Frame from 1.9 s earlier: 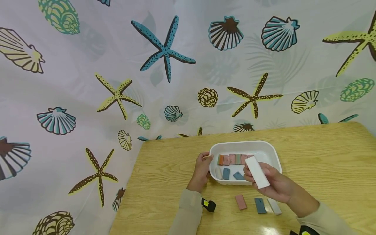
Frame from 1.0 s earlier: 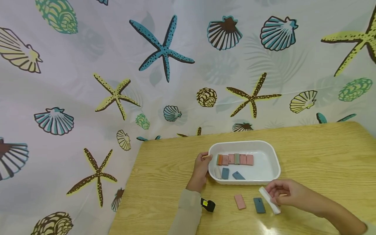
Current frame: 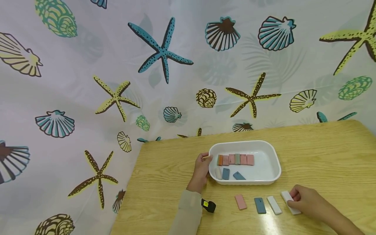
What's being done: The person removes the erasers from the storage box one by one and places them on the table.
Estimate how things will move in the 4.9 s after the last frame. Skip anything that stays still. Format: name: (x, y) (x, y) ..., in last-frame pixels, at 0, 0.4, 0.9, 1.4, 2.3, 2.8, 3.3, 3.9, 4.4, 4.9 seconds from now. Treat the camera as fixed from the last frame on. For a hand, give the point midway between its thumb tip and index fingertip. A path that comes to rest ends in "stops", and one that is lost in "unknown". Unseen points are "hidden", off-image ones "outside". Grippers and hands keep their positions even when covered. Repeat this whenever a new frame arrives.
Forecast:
right hand: (285, 196) (284, 197) (280, 195) (273, 173) (249, 157) (250, 159) (249, 157) (248, 157) (246, 157) (242, 154)

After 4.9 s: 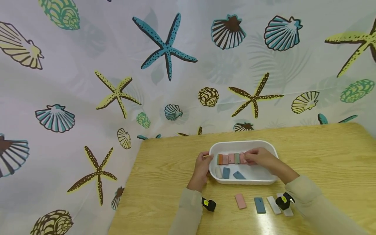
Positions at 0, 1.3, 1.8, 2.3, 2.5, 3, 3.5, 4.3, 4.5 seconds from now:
pink eraser: (247, 157) (262, 154) (261, 168) (255, 178) (258, 186) (287, 198) (298, 201) stops
right hand: (243, 154) (257, 149) (255, 163) (252, 173) (255, 182) (279, 193) (292, 195) (291, 194) (289, 185)

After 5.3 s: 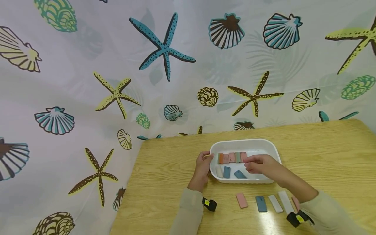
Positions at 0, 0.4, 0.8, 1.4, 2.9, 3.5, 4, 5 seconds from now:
blue eraser: (240, 174) (240, 174) (238, 175) (238, 175) (238, 163) (241, 179) (238, 198) (224, 199)
right hand: (244, 160) (240, 165) (237, 170) (235, 172) (239, 159) (241, 174) (235, 189) (222, 194)

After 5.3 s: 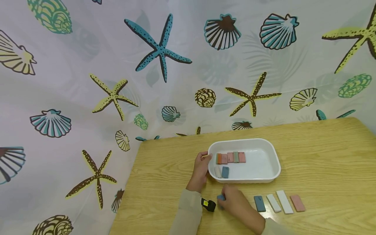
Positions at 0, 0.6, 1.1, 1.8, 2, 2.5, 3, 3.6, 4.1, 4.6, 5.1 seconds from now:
right hand: (220, 195) (217, 196) (225, 175) (246, 157) (245, 157) (241, 156) (240, 156) (238, 159) (239, 158) (236, 157) (234, 154)

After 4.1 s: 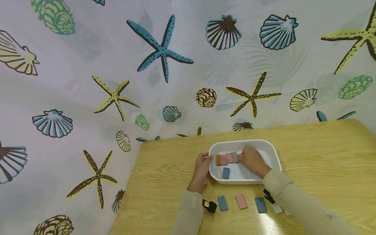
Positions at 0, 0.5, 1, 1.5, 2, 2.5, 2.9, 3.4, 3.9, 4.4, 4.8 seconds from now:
pink eraser: (240, 157) (243, 157) (237, 155) (244, 162) (251, 172) (257, 178) (262, 188) (274, 197) (290, 210) (292, 226) (292, 226)
right hand: (240, 156) (237, 155) (235, 151) (242, 156) (247, 165) (252, 170) (259, 183) (267, 191) (282, 203) (285, 220) (284, 221)

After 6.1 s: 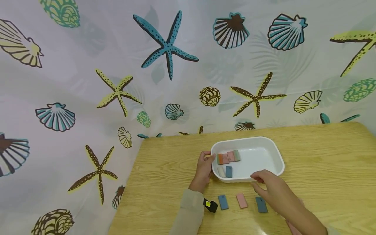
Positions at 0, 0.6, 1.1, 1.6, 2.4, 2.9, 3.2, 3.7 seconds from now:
small off-white eraser: (222, 172) (222, 172) (220, 170) (221, 169) (221, 166) (225, 157) (230, 162) (247, 169)
right hand: (249, 178) (224, 169) (220, 167) (218, 167) (219, 165) (225, 152) (229, 156) (244, 161)

